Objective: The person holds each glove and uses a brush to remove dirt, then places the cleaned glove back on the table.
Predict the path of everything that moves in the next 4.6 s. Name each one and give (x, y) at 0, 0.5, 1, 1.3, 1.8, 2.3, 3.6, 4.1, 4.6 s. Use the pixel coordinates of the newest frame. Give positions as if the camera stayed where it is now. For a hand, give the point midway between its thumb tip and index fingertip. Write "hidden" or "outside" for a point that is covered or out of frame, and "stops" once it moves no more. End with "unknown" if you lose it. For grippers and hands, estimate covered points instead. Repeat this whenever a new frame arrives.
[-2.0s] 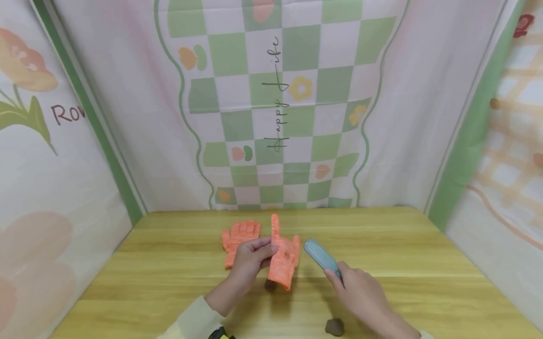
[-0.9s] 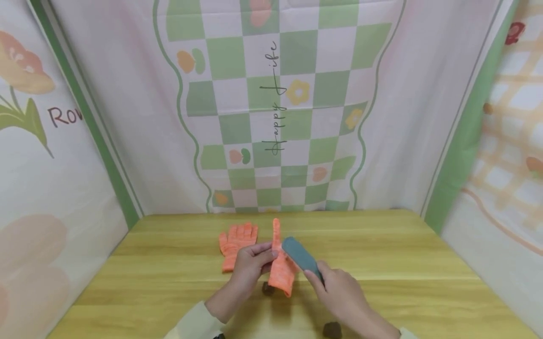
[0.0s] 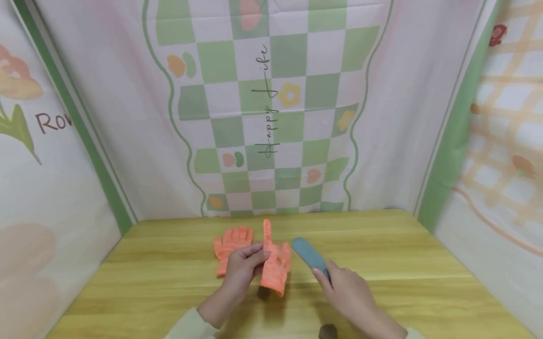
teal cleaning brush: (314, 260) (301, 263) (301, 264) (315, 265) (301, 256) (297, 263) (299, 266) (297, 267) (302, 269)
right hand: (329, 276) (318, 279) (319, 281) (330, 279) (320, 276) (315, 279) (318, 284) (316, 286) (321, 286)

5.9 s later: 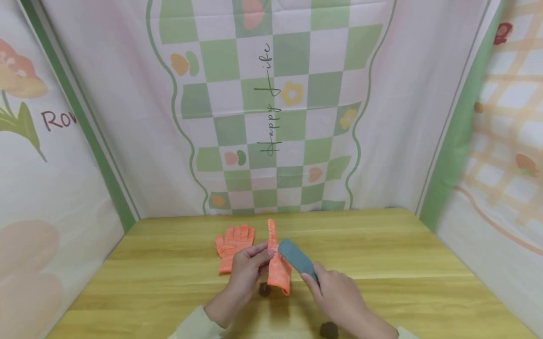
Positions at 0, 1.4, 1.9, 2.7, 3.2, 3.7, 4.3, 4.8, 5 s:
teal cleaning brush: (300, 263) (300, 263) (303, 266) (307, 259) (300, 264) (301, 265) (313, 264) (300, 259) (300, 260)
right hand: (319, 279) (319, 280) (321, 284) (325, 276) (318, 280) (319, 284) (330, 281) (319, 277) (318, 278)

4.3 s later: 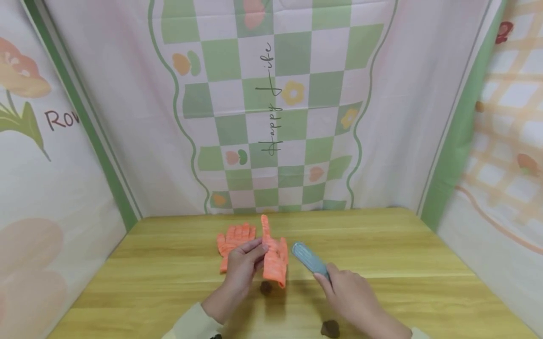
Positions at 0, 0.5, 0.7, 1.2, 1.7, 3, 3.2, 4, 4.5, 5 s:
teal cleaning brush: (314, 263) (301, 258) (301, 259) (303, 263) (312, 261) (301, 263) (304, 266) (301, 254) (300, 259) (308, 266)
right hand: (331, 280) (319, 276) (318, 277) (321, 281) (329, 277) (320, 280) (323, 281) (320, 274) (317, 277) (326, 280)

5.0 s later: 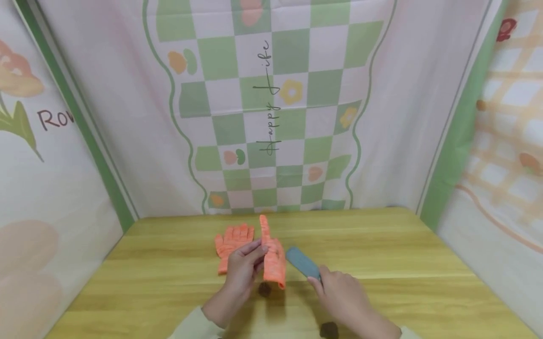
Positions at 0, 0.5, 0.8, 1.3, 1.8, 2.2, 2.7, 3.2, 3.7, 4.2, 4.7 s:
teal cleaning brush: (307, 267) (306, 255) (298, 260) (300, 264) (311, 267) (299, 259) (297, 265) (302, 267) (310, 258) (298, 261) (301, 265)

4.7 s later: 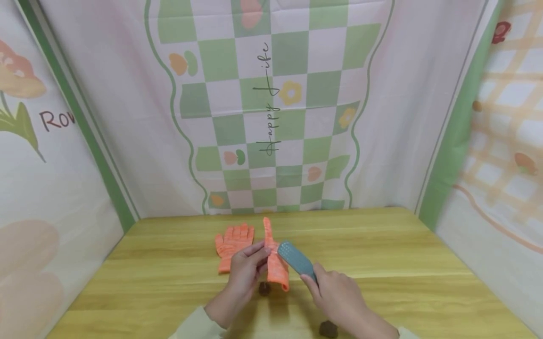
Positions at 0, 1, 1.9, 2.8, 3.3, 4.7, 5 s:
orange knit glove: (276, 261) (276, 260) (276, 259) (278, 262) (283, 266) (294, 266) (294, 268)
teal cleaning brush: (300, 264) (300, 257) (302, 265) (307, 247) (303, 245) (299, 252) (299, 250)
left hand: (279, 244) (278, 243) (279, 244) (282, 247) (288, 249) stops
right hand: (318, 281) (319, 276) (320, 282) (321, 264) (312, 259) (303, 270) (306, 265)

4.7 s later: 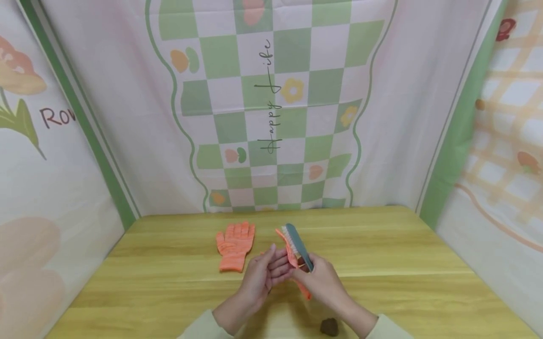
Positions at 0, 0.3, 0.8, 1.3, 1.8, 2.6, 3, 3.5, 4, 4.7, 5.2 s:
orange knit glove: (295, 264) (296, 266) (295, 256) (293, 250) (289, 249) (286, 247) (284, 252) (285, 259) (286, 260) (285, 263) (283, 266)
teal cleaning brush: (300, 250) (301, 249) (310, 241) (313, 237) (310, 239) (308, 245) (319, 243) (309, 246) (299, 258) (299, 263) (301, 266)
left hand: (294, 247) (292, 247) (288, 254) (296, 261) (294, 254) (286, 251) stops
right hand: (304, 268) (308, 263) (316, 258) (314, 251) (311, 252) (310, 258) (317, 257) (322, 262) (316, 274) (317, 280) (320, 283)

